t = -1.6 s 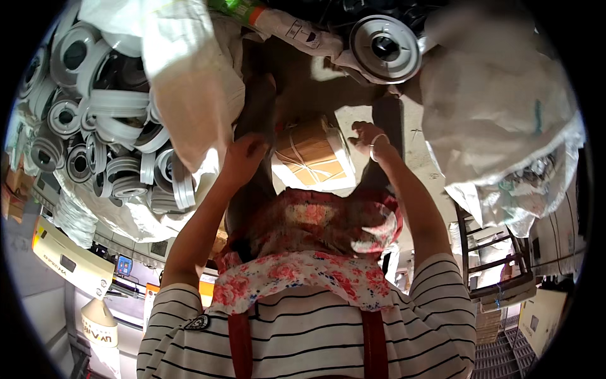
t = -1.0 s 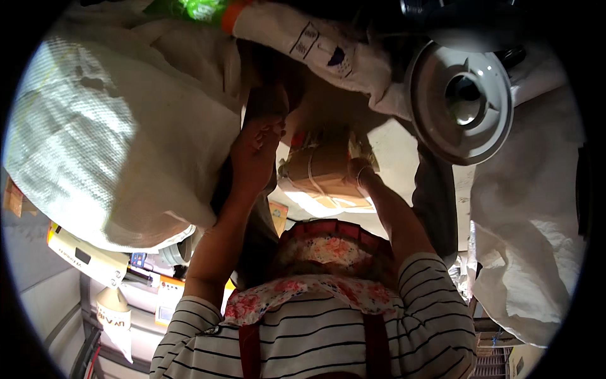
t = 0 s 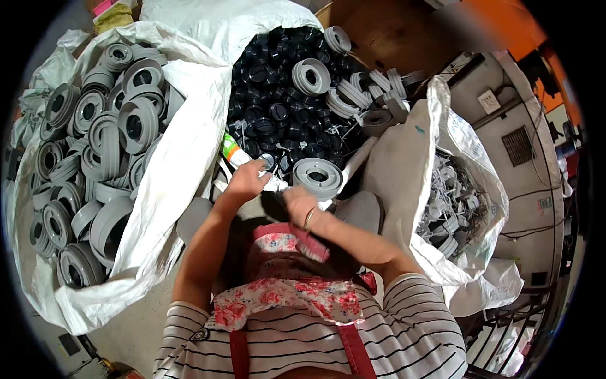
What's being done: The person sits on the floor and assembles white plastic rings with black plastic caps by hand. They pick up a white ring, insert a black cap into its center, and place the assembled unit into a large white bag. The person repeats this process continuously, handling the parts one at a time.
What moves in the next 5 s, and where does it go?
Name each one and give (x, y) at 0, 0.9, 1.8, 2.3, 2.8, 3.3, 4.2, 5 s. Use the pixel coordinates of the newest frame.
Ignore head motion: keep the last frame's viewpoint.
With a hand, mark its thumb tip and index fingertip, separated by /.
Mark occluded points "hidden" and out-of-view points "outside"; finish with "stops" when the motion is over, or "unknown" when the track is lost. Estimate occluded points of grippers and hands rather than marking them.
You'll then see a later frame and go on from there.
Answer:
grey-white plastic ring: (317, 177) (281, 124) (276, 106) (267, 116) (261, 114) (252, 105) stops
grey-white plastic ring: (376, 121) (396, 102) (324, 111) (290, 151) (290, 151) (290, 151) (290, 151) hidden
grey-white plastic ring: hidden (396, 82) (396, 82) (394, 82) (388, 87) (318, 111) (318, 134) (318, 134)
grey-white plastic ring: hidden hidden hidden hidden hidden (360, 66) (327, 101) (276, 97)
left hand: (269, 176)/(266, 166) (296, 136)/(289, 121) (291, 94)/(283, 95) (287, 104)/(277, 104) (282, 98)/(274, 101) (269, 90)/(262, 92) stops
right hand: (287, 206)/(287, 197) (365, 105)/(384, 105) (346, 128)/(348, 111) (394, 79)/(416, 93) (393, 89)/(398, 93) (363, 80)/(365, 91) (334, 101)/(341, 110) (350, 100)/(349, 87)

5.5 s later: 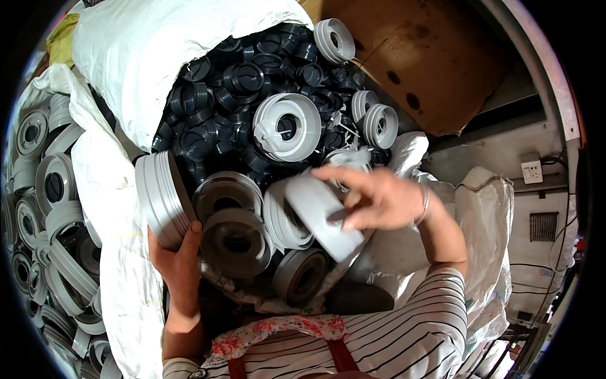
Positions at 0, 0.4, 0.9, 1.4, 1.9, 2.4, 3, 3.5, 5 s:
grey-white plastic ring: (166, 199) (176, 201) (166, 198) (190, 203) (207, 209) (193, 202) (196, 209) (206, 234) (195, 248)
grey-white plastic ring: (334, 41) (334, 41) (334, 41) (354, 64) (356, 70) (356, 70) (363, 82) (331, 112) hidden
grey-white plastic ring: (324, 216) (292, 209) (292, 209) hidden hidden hidden hidden hidden hidden
grey-white plastic ring: (381, 126) (387, 130) (299, 188) (323, 224) (323, 224) (323, 224) (323, 224) hidden hidden
left hand: (194, 223)/(177, 208) (204, 229)/(182, 209) (193, 219)/(174, 204) (219, 226)/(192, 203) (231, 237)/(211, 215) (219, 226)/(201, 207) (222, 240)/(202, 223) (243, 268)/(210, 240) (209, 251)/(203, 238)
right hand: (346, 224)/(319, 176) (360, 119)/(364, 119) (353, 101)/(359, 107) (326, 85)/(324, 76) (256, 48)/(278, 30) (304, 143)/(303, 121) (344, 86)/(363, 78) (341, 121)/(350, 121) (255, 181)/(263, 166)

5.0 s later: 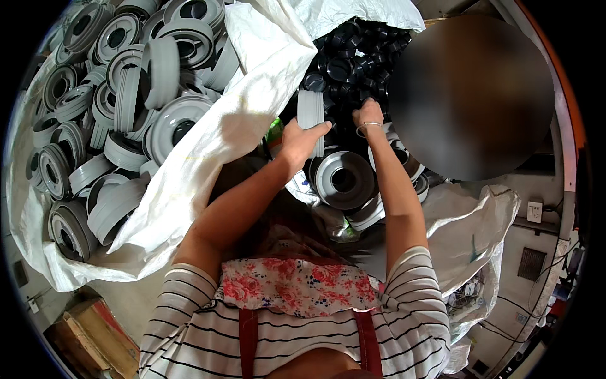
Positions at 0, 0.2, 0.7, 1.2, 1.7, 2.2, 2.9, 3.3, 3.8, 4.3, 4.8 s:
grey-white plastic ring: (311, 121) (317, 125) (343, 143) (347, 144) (371, 141) (286, 35) hidden hidden hidden hidden hidden
grey-white plastic ring: (394, 154) (394, 154) (394, 154) (394, 154) (394, 154) (397, 153) (312, 120) (334, 125) (346, 151) (346, 157) (371, 149)
black plastic cap: (361, 110) (362, 113) (352, 144) (355, 144) (369, 134) hidden hidden hidden hidden hidden hidden
black plastic cap: hidden hidden hidden hidden hidden hidden (368, 102) (354, 120) (356, 145) (351, 155) hidden
left hand: (327, 125)/(317, 119) (327, 122)/(320, 118) (339, 139)/(346, 131) (345, 148)/(347, 141) (341, 176)/(357, 136) (323, 87)/(301, 38) (336, 116)/(328, 111) (336, 118)/(345, 120) (347, 139)/(352, 134) (342, 142)/(349, 138) (346, 183)/(361, 139)
right hand: (356, 111)/(365, 105) (356, 121)/(371, 114) (344, 160)/(360, 125) (347, 159)/(361, 130) (392, 130)/(373, 124) (415, 137)/(424, 134) (361, 115)/(377, 90) (350, 136)/(364, 113) (352, 161)/(364, 126) (348, 168)/(352, 136) (387, 131)/(365, 135)

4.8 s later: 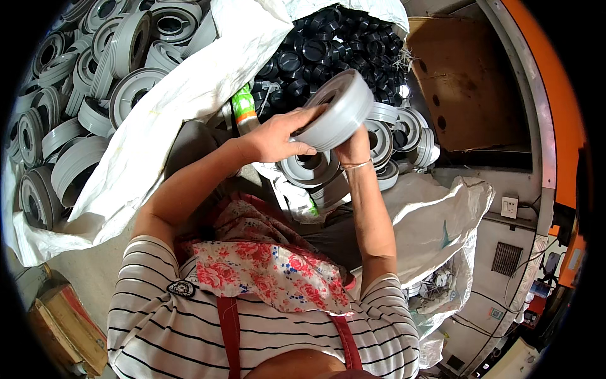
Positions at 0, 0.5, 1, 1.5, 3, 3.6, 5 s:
grey-white plastic ring: (309, 164) (309, 149) (286, 93) (301, 96) (314, 118) (314, 109) (83, 66)
grey-white plastic ring: (381, 113) (381, 113) (381, 113) (381, 113) (381, 113) (381, 113) (289, 89)
black plastic cap: hidden hidden (347, 78) (328, 98) (322, 122) (323, 114) (83, 66)
left hand: (308, 152)/(326, 108) (300, 90)/(296, 61) (293, 90)/(293, 86) (304, 97)/(309, 94) (306, 127)/(313, 114) (311, 130)/(311, 104) (292, 87)/(289, 78)
right hand: (355, 106)/(332, 108) (333, 129)/(338, 129) (335, 78)/(356, 79) (340, 94)/(341, 89) (317, 140)/(328, 104) (319, 118)/(321, 135) (320, 131)/(330, 105)

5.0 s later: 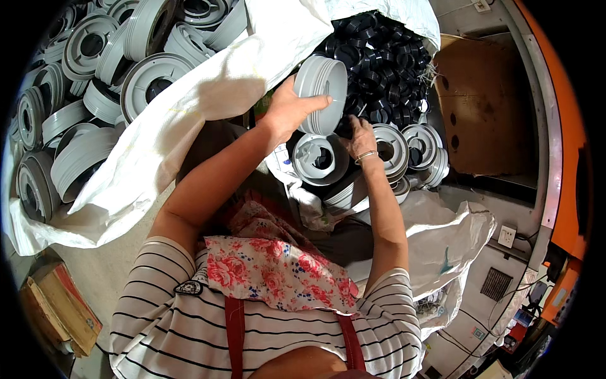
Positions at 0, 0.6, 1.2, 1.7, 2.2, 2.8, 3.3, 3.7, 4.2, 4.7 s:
grey-white plastic ring: (321, 96) (340, 131) (335, 140) (345, 130) (344, 119) hidden hidden hidden hidden hidden
grey-white plastic ring: (319, 158) (319, 158) (319, 158) (319, 158) (319, 158) (320, 156) (349, 98) (327, 92) (359, 127) (354, 122)
black plastic cap: (347, 127) (347, 138) (344, 145) (353, 133) (354, 128) hidden hidden hidden hidden hidden
black plastic cap: hidden hidden hidden hidden hidden hidden hidden (380, 100) (364, 128) (357, 125)
left hand: (327, 97)/(323, 85) (341, 131)/(346, 125) (339, 126)/(345, 125) (343, 140)/(349, 120) (344, 146)/(339, 115) (380, 75)/(354, 23) (352, 127)/(340, 103) (340, 96)/(334, 93) (348, 130)/(353, 119) (349, 138)/(351, 120)
right hand: (341, 139)/(354, 114) (339, 153)/(351, 120) (338, 158)/(347, 125) (342, 146)/(360, 118) (340, 135)/(343, 138) (341, 149)/(346, 146) (384, 99)/(389, 109) (376, 103)/(381, 99) (348, 137)/(369, 119) (357, 129)/(349, 140)

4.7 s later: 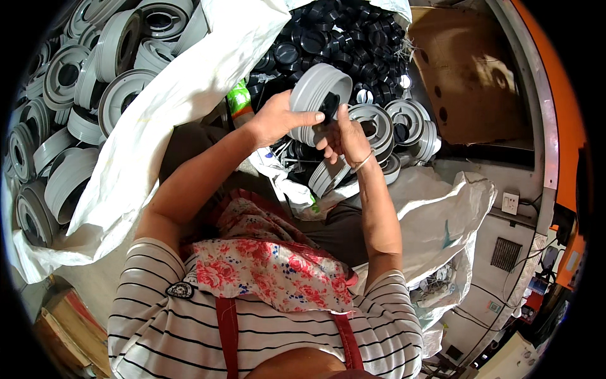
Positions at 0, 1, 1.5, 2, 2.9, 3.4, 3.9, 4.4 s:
grey-white plastic ring: (320, 102) hidden hidden hidden (70, 72) stops
grey-white plastic ring: (370, 130) (360, 109) (314, 94) (321, 102) (338, 107) (349, 106) (270, 42) (194, 1)
grey-white plastic ring: (329, 175) (329, 175) (329, 175) (329, 175) (329, 175) (329, 175) (326, 155) (302, 72)
black plastic cap: (329, 107) hidden hidden hidden (70, 72) stops
black plastic cap: hidden hidden hidden (344, 98) (346, 115) hidden hidden hidden
left hand: (320, 120)/(322, 103) (322, 137)/(353, 104) (326, 101)/(314, 92) (322, 95)/(325, 98) (335, 127)/(334, 111) (340, 139)/(341, 98) (300, 151)/(335, 127) (320, 101)/(306, 89)
right hand: (330, 111)/(326, 124) (378, 117)/(388, 119) (398, 133)/(409, 141) (351, 114)/(365, 107) (344, 115)/(341, 122) (357, 115)/(340, 115) (337, 142)/(347, 134) (350, 102)/(374, 100)

